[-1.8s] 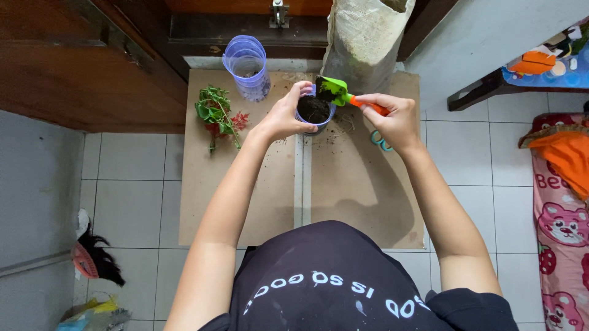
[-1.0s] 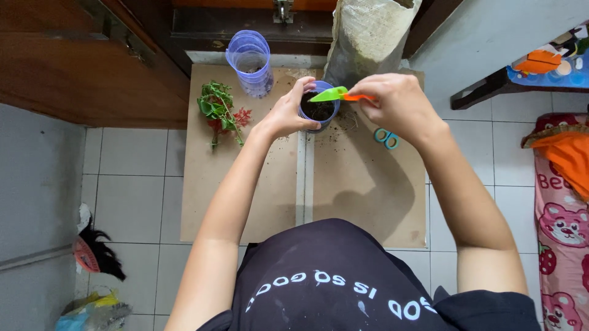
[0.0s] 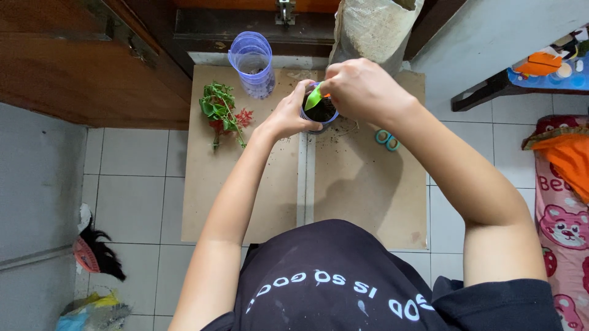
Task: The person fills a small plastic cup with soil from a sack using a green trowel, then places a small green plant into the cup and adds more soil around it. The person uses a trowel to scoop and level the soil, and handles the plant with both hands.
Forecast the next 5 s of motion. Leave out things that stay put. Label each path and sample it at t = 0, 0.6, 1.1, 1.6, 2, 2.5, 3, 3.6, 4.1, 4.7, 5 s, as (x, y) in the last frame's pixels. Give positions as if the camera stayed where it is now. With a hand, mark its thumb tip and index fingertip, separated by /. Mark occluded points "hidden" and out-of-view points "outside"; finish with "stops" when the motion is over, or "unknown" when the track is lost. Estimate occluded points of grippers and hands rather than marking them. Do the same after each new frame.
green trowel with orange handle: (318, 93) (325, 90) (330, 87) (334, 92) (331, 96) (325, 100) (326, 101) (325, 98) stops
right hand: (337, 94)/(326, 95) (331, 88)/(327, 77) (332, 78)/(339, 72) (337, 79)/(342, 78) (333, 86)/(338, 81) (328, 100)/(329, 92) (329, 104)/(327, 95) (327, 101)/(329, 92) (328, 101)/(326, 92) (326, 101)/(331, 99) (338, 106)/(327, 99)

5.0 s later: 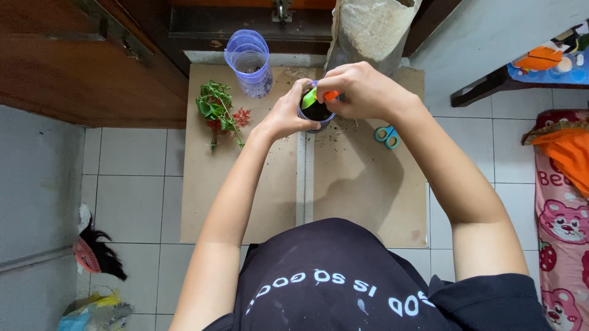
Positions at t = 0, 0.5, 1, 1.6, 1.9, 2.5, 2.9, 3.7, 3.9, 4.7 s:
green trowel with orange handle: (318, 95) (324, 97) (331, 105) (348, 98) (355, 104) (361, 102) (386, 58) outside outside (393, 4)
right hand: (335, 105)/(324, 98) (337, 103)/(334, 100) (345, 109)/(343, 108) (374, 99)/(374, 91) (377, 114)/(380, 107) (374, 117)/(369, 106) (398, 76)/(393, 63) outside outside outside

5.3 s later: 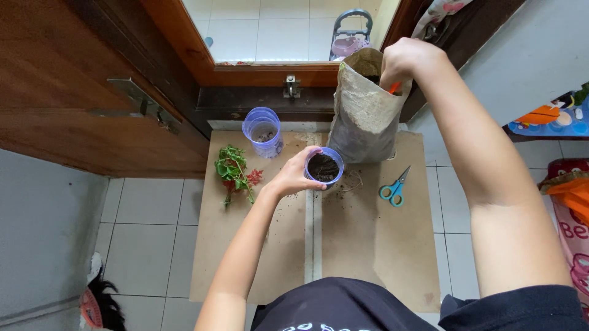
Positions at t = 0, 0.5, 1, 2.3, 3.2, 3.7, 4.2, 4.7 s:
green trowel with orange handle: (392, 89) (391, 91) (390, 93) (404, 65) (371, 127) (357, 150) (354, 161) (353, 164)
right hand: (394, 88)/(393, 84) (395, 91)/(399, 86) (400, 87)/(399, 88) (427, 67)/(420, 60) (391, 128)/(385, 120) (375, 153)/(368, 144) (369, 166)/(363, 156) (367, 169)/(358, 162)

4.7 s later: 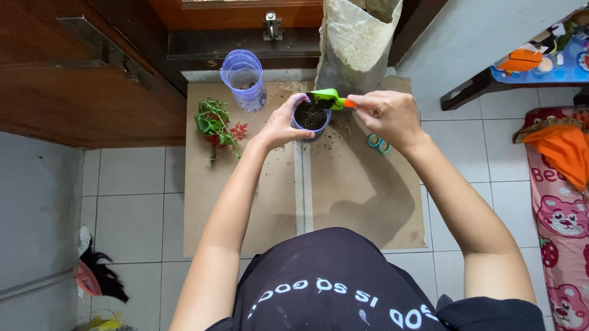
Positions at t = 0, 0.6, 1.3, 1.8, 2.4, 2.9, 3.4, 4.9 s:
green trowel with orange handle: (344, 102) (341, 103) (344, 98) (352, 82) (384, 16) outside outside (372, 15)
right hand: (360, 107)/(350, 100) (356, 106)/(349, 104) (360, 104)/(351, 95) (369, 87)/(363, 75) (404, 25)/(398, 10) outside outside (382, 7)/outside

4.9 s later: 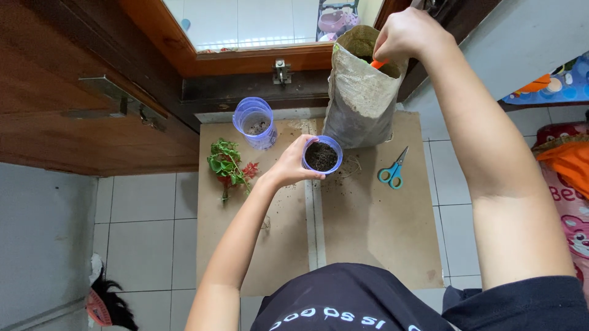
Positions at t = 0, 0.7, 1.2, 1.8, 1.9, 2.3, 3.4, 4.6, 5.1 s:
green trowel with orange handle: (375, 64) (381, 69) (381, 67) (389, 58) (391, 57) (395, 53) (404, 51) (360, 131) (354, 145)
right hand: (385, 58)/(381, 49) (391, 62)/(387, 61) (398, 58)/(392, 56) (409, 53)/(404, 49) (412, 51)/(406, 47) (418, 48)/(411, 44) (433, 49)/(424, 45) (378, 134)/(371, 126) (370, 150)/(363, 141)

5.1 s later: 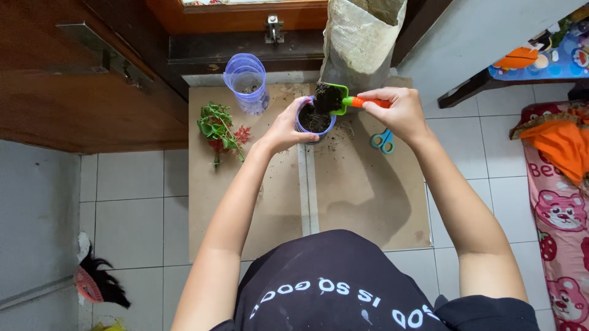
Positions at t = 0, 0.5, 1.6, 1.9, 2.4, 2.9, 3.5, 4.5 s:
green trowel with orange handle: (352, 101) (348, 102) (344, 105) (348, 102) (353, 97) (363, 79) (400, 22) (382, 2)
right hand: (367, 106)/(361, 96) (363, 109)/(355, 99) (360, 109)/(353, 105) (362, 108)/(354, 99) (368, 105)/(363, 95) (375, 88)/(372, 76) (416, 35)/(413, 19) (405, 2)/outside

